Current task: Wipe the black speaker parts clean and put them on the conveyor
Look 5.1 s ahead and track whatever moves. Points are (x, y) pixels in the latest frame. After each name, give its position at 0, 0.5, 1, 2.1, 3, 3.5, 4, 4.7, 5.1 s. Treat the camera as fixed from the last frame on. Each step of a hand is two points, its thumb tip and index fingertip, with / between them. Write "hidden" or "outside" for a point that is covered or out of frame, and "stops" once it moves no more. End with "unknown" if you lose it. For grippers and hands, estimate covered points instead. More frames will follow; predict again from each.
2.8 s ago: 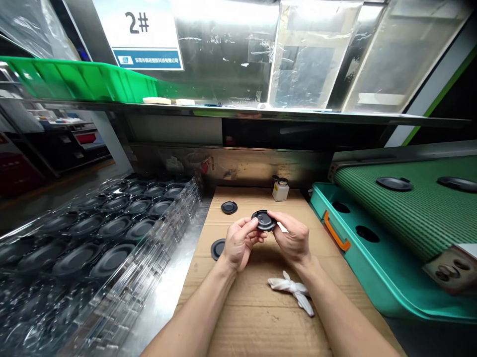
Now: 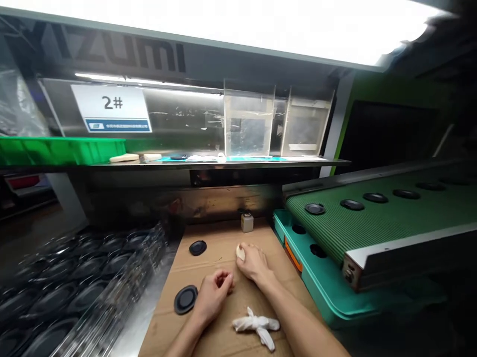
black round speaker part: (315, 208) (315, 206) (263, 237) (221, 260) (224, 264) (224, 264) (227, 268) (226, 273) (239, 270)
cream half-round sponge: (241, 253) (272, 260) hidden (226, 263) (233, 251) (237, 258) (229, 279) (226, 267) (247, 251)
left hand: (235, 275)/(236, 282) (324, 207)/(316, 192) (265, 222)/(276, 223) (216, 254)/(225, 252) (219, 257)/(229, 252) (216, 257)/(224, 253) (220, 258)/(228, 255) (221, 259)/(231, 256) (246, 277)/(230, 248)
right hand: (241, 259)/(242, 252) (251, 254)/(250, 247) unknown

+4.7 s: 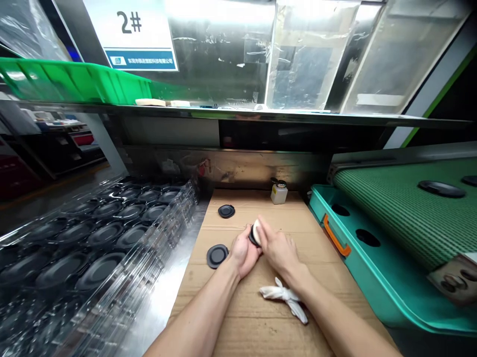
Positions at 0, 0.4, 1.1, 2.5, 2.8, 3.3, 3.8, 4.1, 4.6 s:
black round speaker part: (254, 236) (271, 237) (257, 233) (264, 233) (261, 229) (263, 238) (266, 242) (236, 230) (215, 252)
cream half-round sponge: (257, 231) (280, 220) (268, 225) (278, 222) (279, 226) stops
left hand: (252, 223)/(263, 222) (286, 247)/(267, 214) (252, 223)/(263, 223) (276, 243)/(253, 208) (261, 222)/(266, 221) (262, 229)/(272, 233) (270, 235)/(275, 237) (247, 230)/(237, 221) (225, 250)/(222, 243)
right hand: (261, 228)/(264, 215) (282, 221)/(283, 216) (272, 223)/(271, 213) (279, 220)/(278, 215) (281, 221)/(280, 218) stops

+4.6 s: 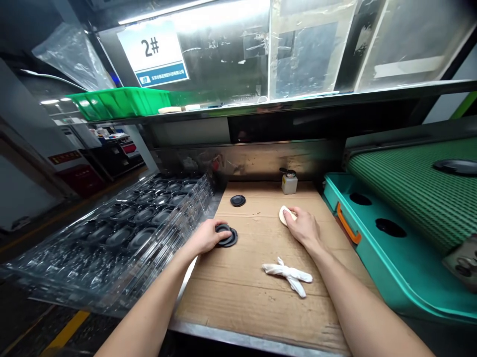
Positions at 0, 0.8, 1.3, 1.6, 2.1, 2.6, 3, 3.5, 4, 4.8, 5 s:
black round speaker part: (456, 168) (456, 168) (456, 168) (475, 156) (272, 218) (257, 217) (265, 221) stops
cream half-round sponge: (286, 215) (288, 214) (288, 214) (287, 213) (286, 211) (261, 220) (265, 212) (269, 212) (271, 221) (267, 225) (270, 222)
left hand: (232, 232)/(230, 227) (234, 249)/(236, 228) (398, 180)/(389, 162) outside (284, 212)/(278, 204) (254, 206)/(264, 208) (259, 210)/(268, 209) stops

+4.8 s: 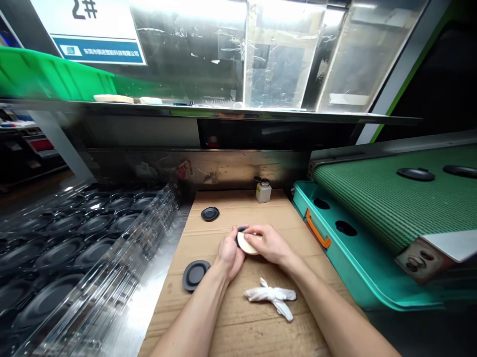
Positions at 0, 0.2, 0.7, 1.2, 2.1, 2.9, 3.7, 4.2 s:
cream half-round sponge: (247, 243) (251, 239) (249, 226) (249, 225) (258, 223) (247, 244) (268, 222) (263, 228)
right hand: (252, 235)/(247, 236) (250, 235)/(245, 235) (248, 229)/(248, 221) (253, 226)/(254, 218) (259, 223)/(260, 213) (250, 239)/(244, 237) (270, 219)/(268, 216) (266, 223)/(265, 220)

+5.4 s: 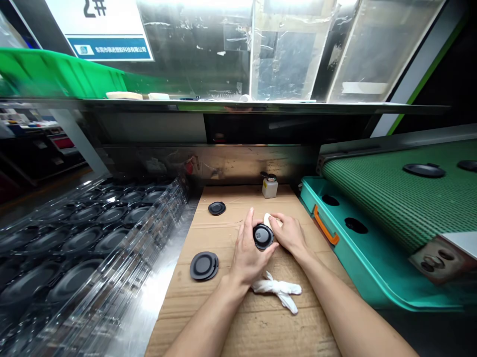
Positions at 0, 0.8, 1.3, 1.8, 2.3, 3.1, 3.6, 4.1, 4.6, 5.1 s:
black round speaker part: (262, 235) (240, 231) (250, 238) (254, 241) (255, 241) (259, 248) (259, 246) (247, 236) (251, 232) (246, 230)
cream half-round sponge: (268, 220) (274, 223) (274, 223) (274, 223) (274, 223) (274, 223) (274, 223) (275, 230) (260, 220) (250, 231)
twisted white cloth: (278, 289) (275, 289) (264, 253) (263, 254) (269, 253) (281, 262) (283, 260) (279, 259) stops
left hand: (275, 246)/(254, 210) (229, 219)/(246, 219) (245, 220)/(257, 234) (250, 221)/(262, 241) (251, 225)/(261, 238) (259, 231)/(265, 253) (258, 229)/(264, 252) (246, 228)/(257, 230) (245, 223)/(256, 224) (242, 223)/(252, 221)
right hand: (272, 217)/(270, 215) (260, 279)/(262, 279) (256, 229)/(256, 233) (257, 229)/(258, 234) (261, 230)/(261, 234) (266, 235)/(266, 242) (265, 234)/(264, 239) (276, 218)/(279, 229) (260, 225)/(261, 218) (255, 236)/(253, 232)

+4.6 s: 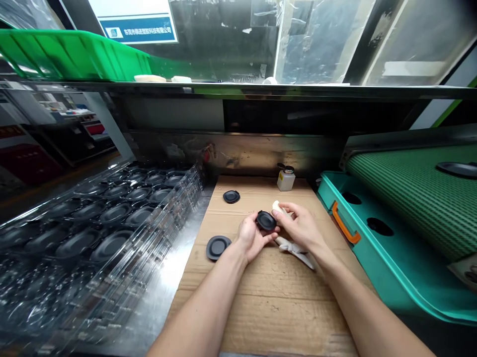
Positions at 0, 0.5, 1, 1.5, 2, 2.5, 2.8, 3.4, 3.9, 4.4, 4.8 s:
cream half-round sponge: (278, 209) (268, 219) (277, 216) (283, 215) (280, 222) (280, 222) (282, 224) (284, 209) (277, 213) (295, 208) (292, 210)
right hand: (275, 216)/(276, 209) (270, 225)/(268, 222) (267, 222)/(270, 211) (279, 212)/(277, 209) (280, 215)/(278, 214) (275, 218)/(271, 218) (274, 221)/(270, 221) (278, 212)/(275, 205) (277, 212)/(275, 205) (292, 206)/(292, 203) (290, 208)/(291, 206)

